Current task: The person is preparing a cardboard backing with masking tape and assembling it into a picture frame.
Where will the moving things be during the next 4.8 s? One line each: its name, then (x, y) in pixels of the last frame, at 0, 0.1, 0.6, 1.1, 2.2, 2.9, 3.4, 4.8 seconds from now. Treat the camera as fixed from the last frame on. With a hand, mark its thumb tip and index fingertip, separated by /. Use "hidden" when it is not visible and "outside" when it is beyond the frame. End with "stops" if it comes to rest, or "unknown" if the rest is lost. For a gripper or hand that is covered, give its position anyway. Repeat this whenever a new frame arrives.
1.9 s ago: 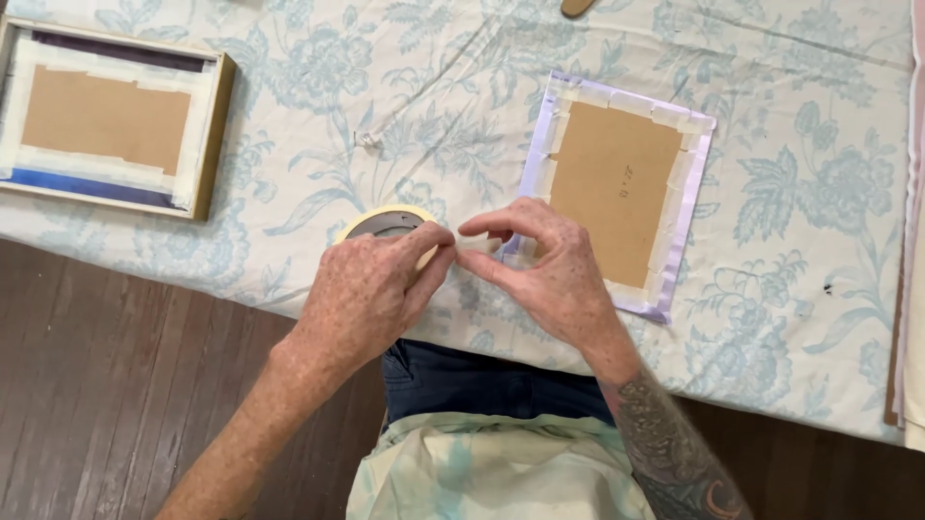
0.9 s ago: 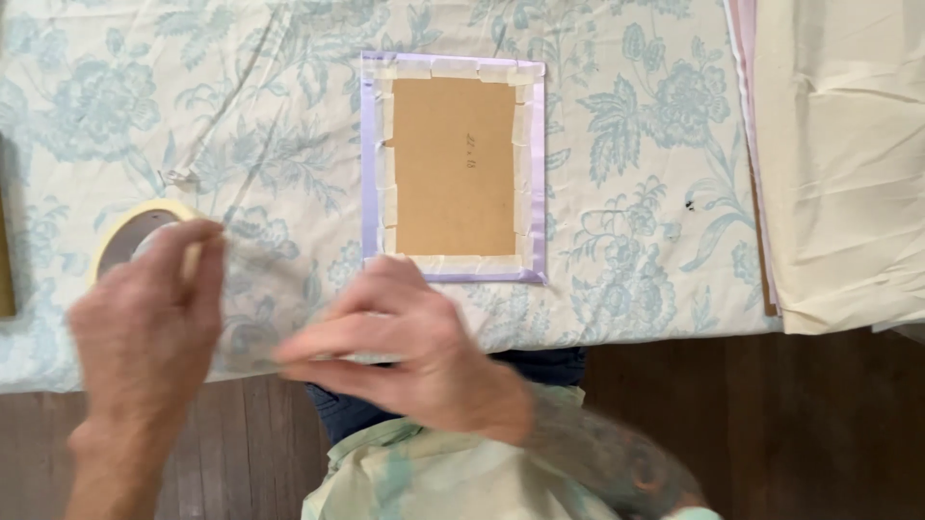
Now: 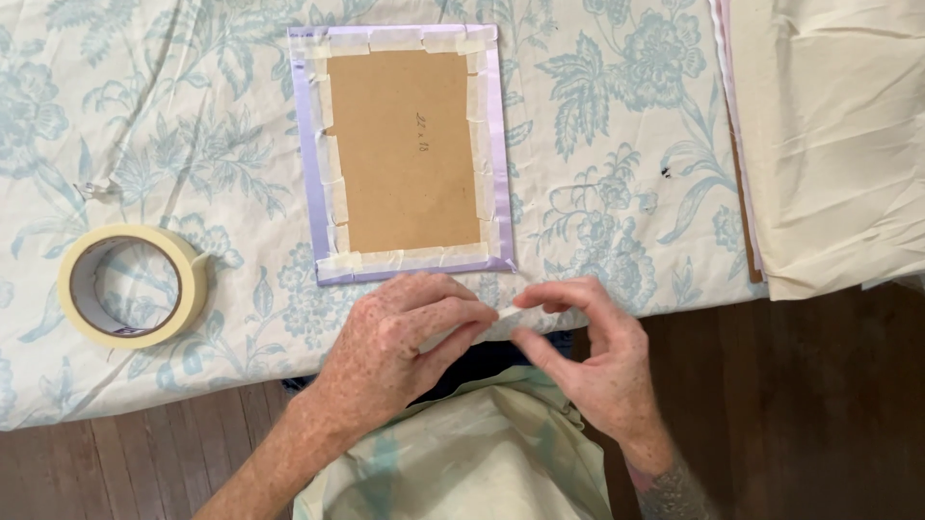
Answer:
short strip of masking tape: (506, 312) (506, 305) (481, 313) (485, 287) (483, 283) (502, 276) stops
left hand: (485, 321)/(489, 318) (487, 314)/(490, 309) (466, 306)/(463, 302) (475, 285)/(469, 286) (474, 283)/(471, 287) (494, 274)/(489, 275) (491, 273)/(490, 270) (483, 265)/(488, 269)
right hand: (515, 332)/(524, 297) (510, 315)/(521, 285) (502, 269)/(523, 265) (502, 271)/(513, 270) (496, 267)/(501, 255) (511, 257)/(505, 239) (512, 258)/(522, 253) (506, 299)/(527, 262)

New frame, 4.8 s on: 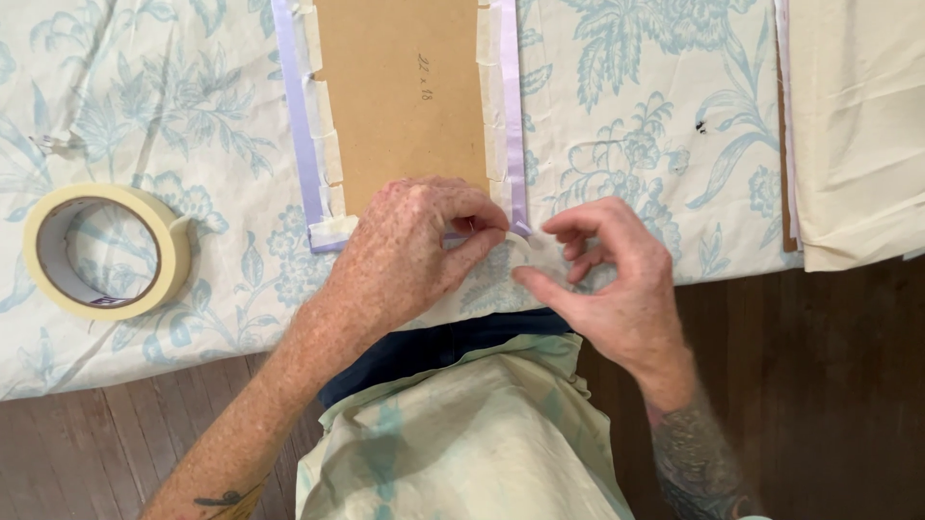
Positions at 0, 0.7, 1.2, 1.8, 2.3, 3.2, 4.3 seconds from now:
left hand: (496, 234)/(501, 238) (494, 227)/(496, 231) (495, 223)/(495, 228) (495, 221)/(496, 223) (518, 232)/(494, 204) (502, 226)/(496, 222) (492, 203)/(478, 217)
right hand: (519, 271)/(545, 231) (529, 227)/(537, 233) (531, 224)/(534, 226) (530, 222)/(536, 224) (532, 221)/(543, 235) (519, 247)/(534, 219) (518, 231)/(526, 226)

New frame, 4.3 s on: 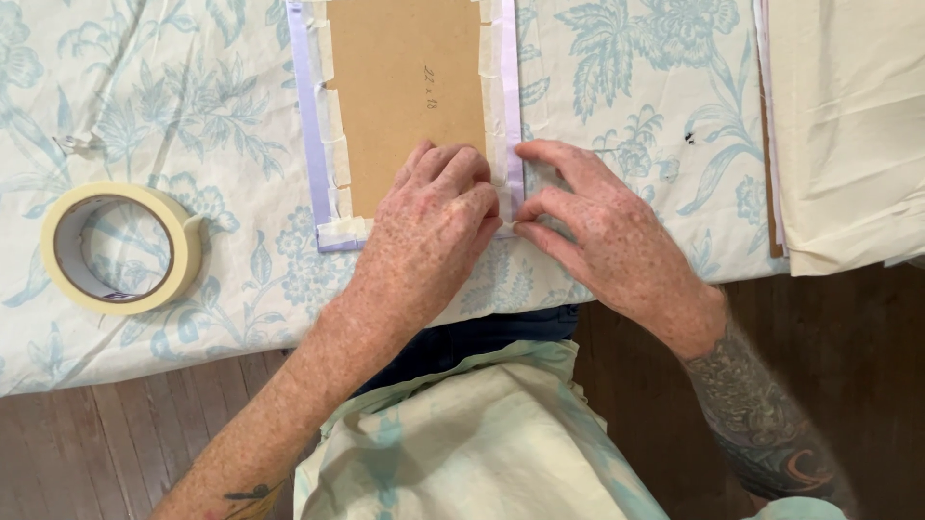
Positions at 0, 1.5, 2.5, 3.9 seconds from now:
short strip of masking tape: (507, 227) (510, 221) (512, 215) (518, 203)
left hand: (494, 203)/(481, 215) (487, 202)/(481, 203) (489, 212)/(486, 188) (548, 298)/(516, 214)
right hand: (520, 228)/(527, 224) (526, 213)/(534, 222) (529, 207)/(539, 219) (532, 199)/(536, 206)

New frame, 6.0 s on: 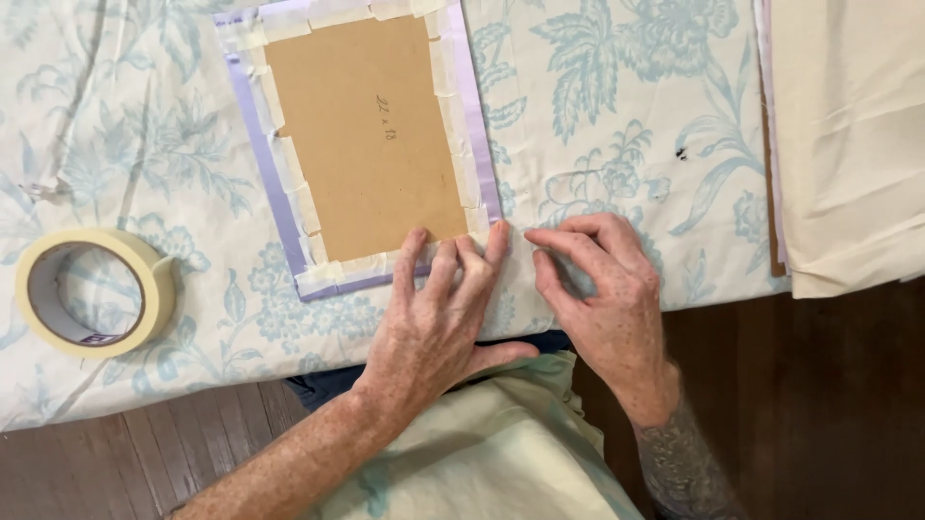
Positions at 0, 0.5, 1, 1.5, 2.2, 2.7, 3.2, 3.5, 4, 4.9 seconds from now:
short strip of masking tape: (494, 227) (493, 237) (493, 237) (493, 237) (493, 237) (493, 237) (493, 237) (493, 237) (493, 237) (516, 276)
cardboard backing wrapped in lilac fabric: (366, 136) (366, 136) (366, 136) (366, 136) (366, 136) (366, 136) (366, 136) (366, 136) (366, 136) (371, 189)
left hand: (545, 360)/(499, 223) (529, 335)/(490, 247) (518, 327)/(493, 246) (516, 325)/(490, 249) (515, 324)/(489, 249) (517, 330)/(490, 248) (521, 310)/(489, 245) (523, 314)/(491, 244) (433, 313)/(425, 263) (372, 332)/(361, 303)
right hand: (540, 245)/(530, 231) (527, 262)/(517, 233) (523, 247)/(508, 237) (520, 235)/(510, 228) (529, 211)/(508, 226) (521, 230)/(505, 230) (534, 212)/(519, 208) (529, 248)/(509, 225) (496, 196)/(479, 147) outside

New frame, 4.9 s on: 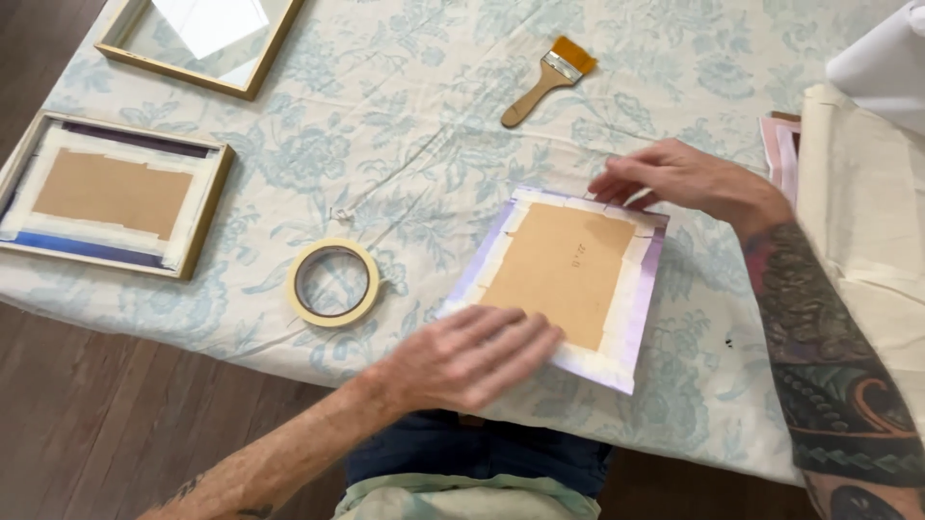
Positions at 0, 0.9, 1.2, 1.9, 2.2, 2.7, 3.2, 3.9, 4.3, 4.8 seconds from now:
cardboard backing wrapped in lilac fabric: (561, 282) (586, 250) (595, 259) (602, 334) (518, 288) (475, 317) (494, 327) (514, 347) (520, 330) (495, 291)
flat brush with wooden handle and orange bristles: (552, 78) (552, 78) (552, 78) (552, 78) (552, 78) (543, 70) (587, 266) (647, 181) (511, 351) (719, 188)
left hand: (539, 363)/(555, 336) (464, 231)/(482, 208) (480, 241)/(492, 208) (507, 272)/(496, 230) (425, 334)/(454, 290) (382, 300)/(439, 297) (400, 298)/(457, 301) (411, 298)/(492, 316) (424, 277)/(502, 292) (390, 246)/(459, 266)
right hand: (604, 165)/(589, 192) (701, 270)/(701, 242) (712, 286)/(713, 256) (726, 365)/(736, 330) (629, 349)/(630, 319) (530, 105)/(525, 101) (599, 277)/(594, 261) (676, 166)/(656, 166) (554, 334)/(540, 307) (748, 172)/(738, 177)

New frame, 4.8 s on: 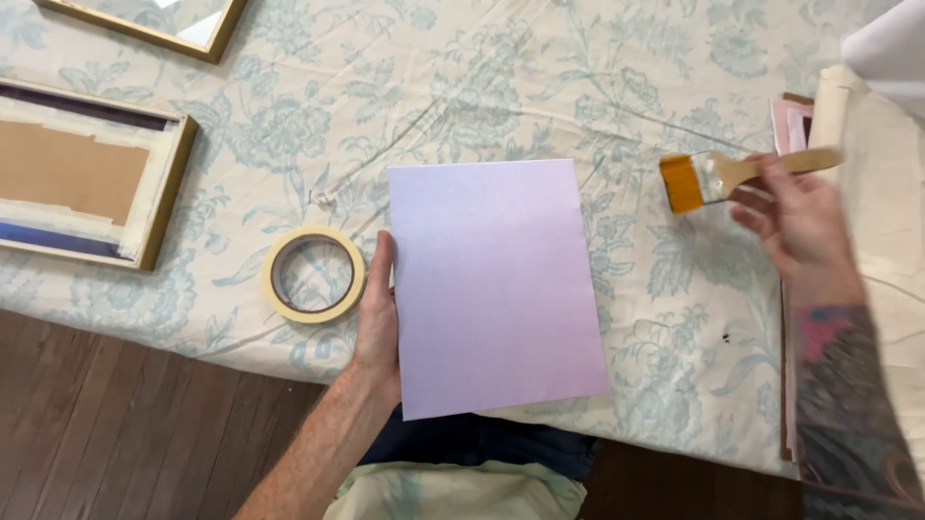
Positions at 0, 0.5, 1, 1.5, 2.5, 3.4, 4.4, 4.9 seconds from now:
cardboard backing wrapped in lilac fabric: (496, 286) (533, 207) (586, 164) (562, 97) stops
flat brush with wooden handle and orange bristles: (734, 175) (699, 178) (699, 178) (699, 178) (778, 179) (542, 176) (609, 260) (596, 325)
gold picture frame with clear glass: (144, 14) (144, 14) (144, 14) outside (293, 166) (510, 262) (537, 263) (527, 254)
left hand: (381, 236)/(457, 257) (413, 144)/(500, 167) outside (57, 2)/(61, 8) (157, 82)/(182, 72) (424, 117)/(414, 110) (450, 98)/(450, 101) (457, 98)/(457, 97)
right hand: (765, 158)/(752, 163) (648, 240)/(601, 219) (660, 185)/(638, 171) (635, 143)/(619, 160) (796, 205)/(797, 190) (542, 164)/(540, 159) (585, 252)/(581, 231) (587, 331)/(584, 311)

